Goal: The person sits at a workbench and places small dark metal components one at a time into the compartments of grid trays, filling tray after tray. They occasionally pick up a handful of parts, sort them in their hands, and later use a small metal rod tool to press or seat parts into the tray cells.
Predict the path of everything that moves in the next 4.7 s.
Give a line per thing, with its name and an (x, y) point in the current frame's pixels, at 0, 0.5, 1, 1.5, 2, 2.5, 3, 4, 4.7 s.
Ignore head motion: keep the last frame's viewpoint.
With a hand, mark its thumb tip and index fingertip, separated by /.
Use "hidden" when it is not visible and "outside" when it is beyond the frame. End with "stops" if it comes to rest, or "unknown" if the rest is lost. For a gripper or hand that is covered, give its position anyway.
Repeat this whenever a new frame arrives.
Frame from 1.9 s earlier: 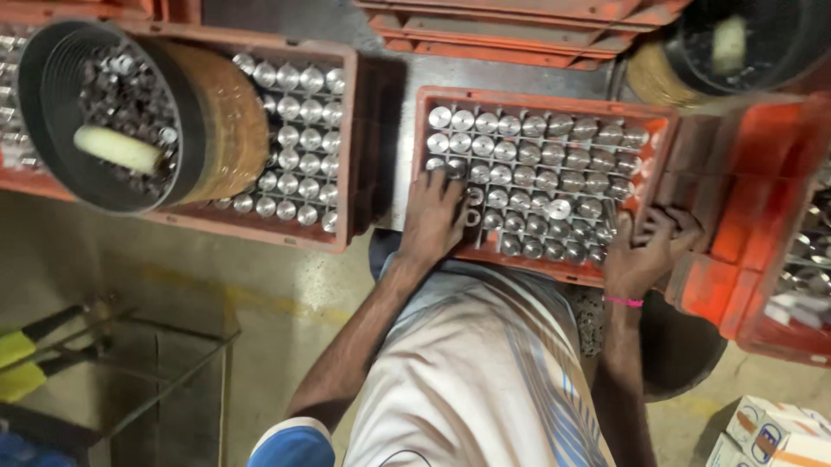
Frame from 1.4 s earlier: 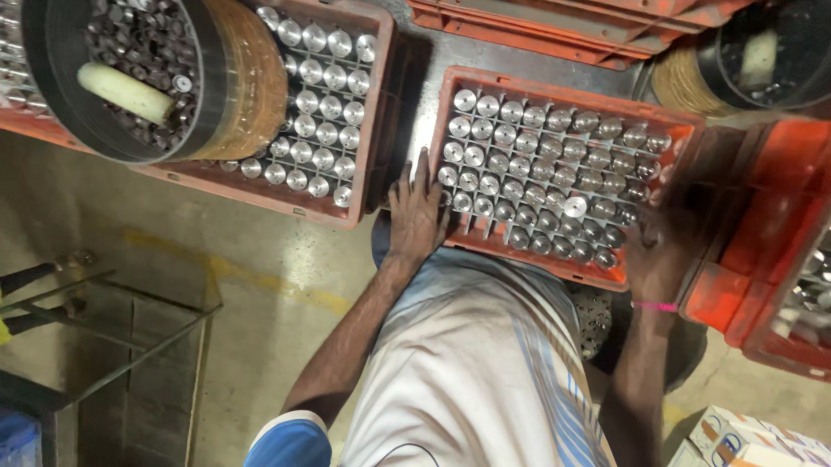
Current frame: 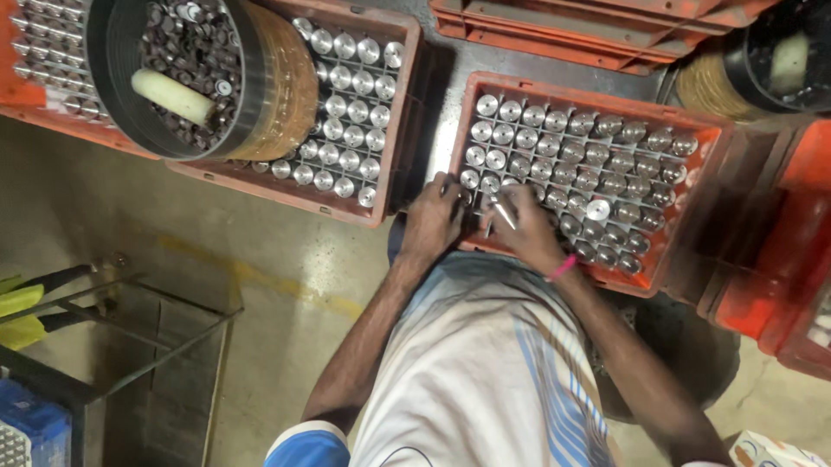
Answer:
steel cylinder: hidden hidden hidden (538, 229) (568, 244) (526, 218) hidden hidden hidden
steel cylinder: hidden hidden hidden hidden (487, 219) (505, 210) hidden hidden hidden
steel cylinder: hidden hidden hidden hidden hidden hidden hidden (580, 242) (625, 268)
left hand: (457, 210)/(459, 193) (465, 213)/(461, 204) (492, 230)/(511, 198) (500, 225)/(517, 208) (487, 220)/(495, 196) (501, 225)/(505, 211) (533, 226)/(561, 205) (549, 223)/(552, 218) (552, 227)/(568, 214)
right hand: (495, 212)/(498, 189) (491, 221)/(495, 193) (544, 216)/(548, 209) (524, 233)/(545, 210) (570, 243)/(576, 229) (520, 231)/(528, 212) (600, 211)/(615, 196) (559, 247)/(586, 228) (650, 257)/(637, 237)

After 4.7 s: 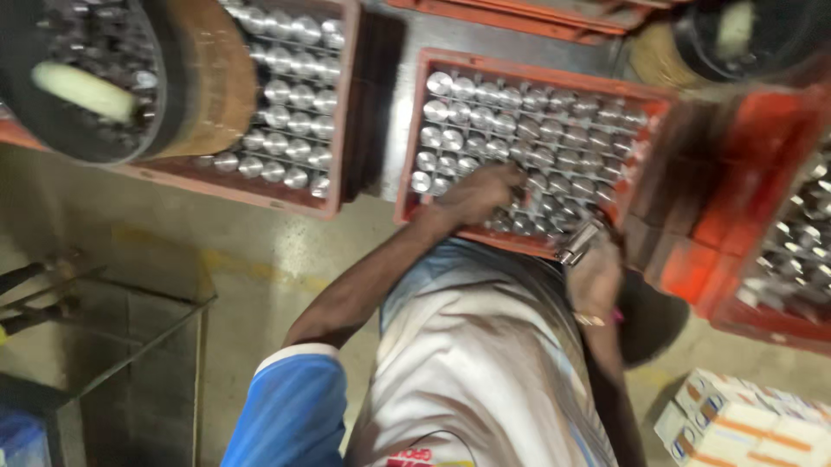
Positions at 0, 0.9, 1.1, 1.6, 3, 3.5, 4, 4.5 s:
steel cylinder: (580, 241) (585, 214) (581, 217) hidden hidden hidden hidden hidden
steel cylinder: hidden hidden hidden hidden (591, 223) (599, 257) (596, 217) hidden
left hand: (511, 205)/(525, 192) (523, 205)/(525, 186) (524, 200)/(543, 180) (539, 213)/(559, 185) (552, 206)/(575, 187) (550, 244)/(568, 202) (553, 203)/(560, 191) (495, 229)/(502, 210)
right hand: (603, 230)/(591, 211) (567, 210)/(576, 204) (562, 222)/(584, 204) (583, 242)/(601, 229) (577, 224)/(605, 203) (627, 246)/(611, 230) (586, 225)/(600, 207) (588, 223)/(603, 204)

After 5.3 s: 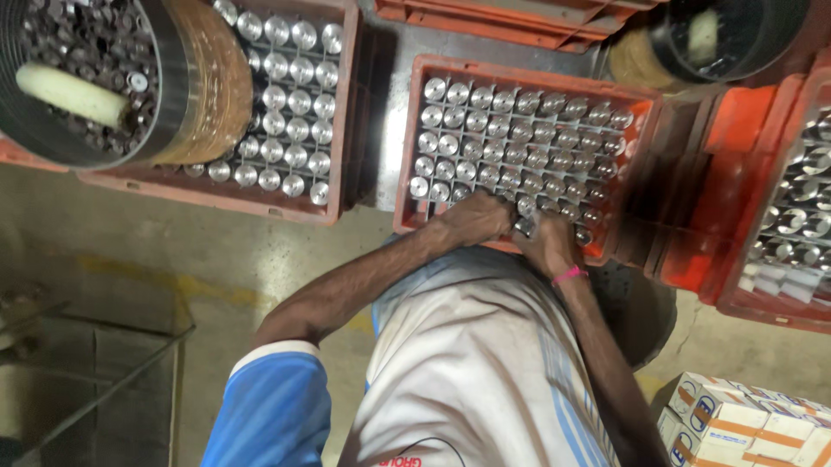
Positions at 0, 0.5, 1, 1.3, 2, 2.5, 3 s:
steel cylinder: (525, 226) (568, 238) (536, 240) hidden hidden hidden hidden
steel cylinder: hidden (480, 174) (501, 233) hidden hidden hidden hidden
steel cylinder: hidden hidden hidden hidden (563, 232) (587, 261) (574, 246)
left hand: (510, 226)/(509, 223) (495, 189)/(495, 173) (499, 237)/(504, 217) (499, 237)/(496, 204) (499, 238)/(478, 226) (539, 233)/(547, 216) (550, 227)/(541, 230)
right hand: (515, 235)/(530, 225) (572, 216)/(563, 223) (526, 240)/(533, 231) (565, 237)/(574, 232) (548, 241)/(571, 229) (595, 273)/(608, 256) (557, 243)/(579, 238)

